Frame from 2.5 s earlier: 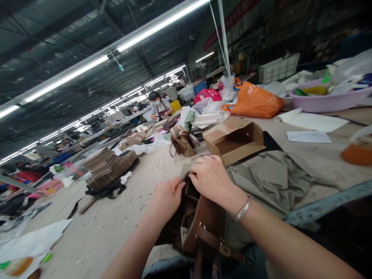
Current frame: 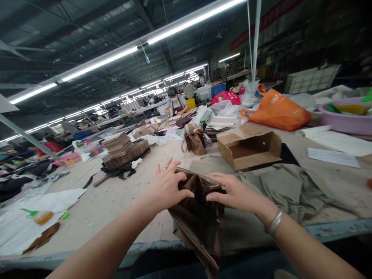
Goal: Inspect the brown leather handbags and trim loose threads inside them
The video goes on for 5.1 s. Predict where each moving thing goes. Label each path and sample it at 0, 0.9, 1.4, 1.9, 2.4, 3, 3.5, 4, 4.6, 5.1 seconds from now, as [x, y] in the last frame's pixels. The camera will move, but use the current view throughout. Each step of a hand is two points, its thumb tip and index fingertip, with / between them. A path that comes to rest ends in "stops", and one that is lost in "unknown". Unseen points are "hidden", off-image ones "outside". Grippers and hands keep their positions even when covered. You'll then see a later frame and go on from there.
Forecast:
brown leather handbag: [198, 215] [195, 217] [195, 221] [196, 222] [195, 220] [195, 220] [195, 217] [212, 239] [209, 229] [206, 232]
left hand: [192, 193]/[185, 184] [182, 177]/[179, 182] [183, 175]/[181, 180] [183, 175]/[180, 180] [182, 176]/[179, 181] [182, 175]/[180, 180] [185, 190]/[178, 178] [193, 203]/[193, 198] [194, 187]/[192, 190] [191, 185]/[188, 189]
right hand: [209, 197]/[202, 183] [206, 183]/[201, 184] [200, 190]/[199, 178] [204, 181]/[205, 184] [200, 181]/[199, 183] [197, 185]/[203, 187] [193, 177]/[202, 181] [218, 198]/[231, 208] [206, 195]/[214, 193] [201, 191]/[214, 196]

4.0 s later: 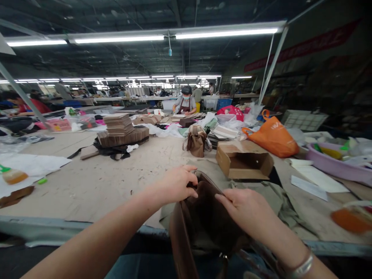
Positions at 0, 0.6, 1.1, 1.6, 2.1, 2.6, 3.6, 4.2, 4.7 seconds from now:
brown leather handbag: [206, 229] [205, 220] [202, 222] [204, 223] [207, 216] [200, 218] [206, 219] [208, 217] [202, 216]
left hand: [195, 194]/[194, 190] [198, 181]/[195, 184] [195, 178]/[191, 182] [199, 177]/[194, 180] [199, 184]/[198, 171] [174, 184]/[189, 165] [196, 176]/[192, 180] [197, 175]/[193, 181] [192, 187]/[193, 170]
right hand: [219, 195]/[227, 207] [208, 190]/[215, 190] [204, 186]/[214, 193] [206, 186]/[216, 194] [205, 179]/[212, 185] [206, 181]/[211, 186] [207, 180]/[213, 186] [205, 177]/[211, 180] [207, 174]/[209, 178]

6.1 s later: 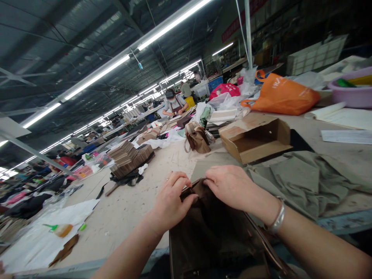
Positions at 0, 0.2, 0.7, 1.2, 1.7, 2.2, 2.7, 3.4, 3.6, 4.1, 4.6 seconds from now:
left hand: [192, 194]/[191, 188] [194, 194]/[190, 190] [194, 189]/[195, 191] [192, 187]/[191, 191] [191, 187]/[192, 191] [189, 192]/[185, 185] [187, 197]/[192, 194] [198, 188]/[198, 192] [196, 188]/[199, 190] [200, 190]/[200, 188] [196, 184]/[197, 190]
right hand: [207, 180]/[212, 184] [207, 179]/[212, 184] [207, 180]/[212, 183] [206, 180]/[211, 184] [200, 183]/[203, 179] [205, 177]/[206, 180] [205, 178]/[209, 183] stops

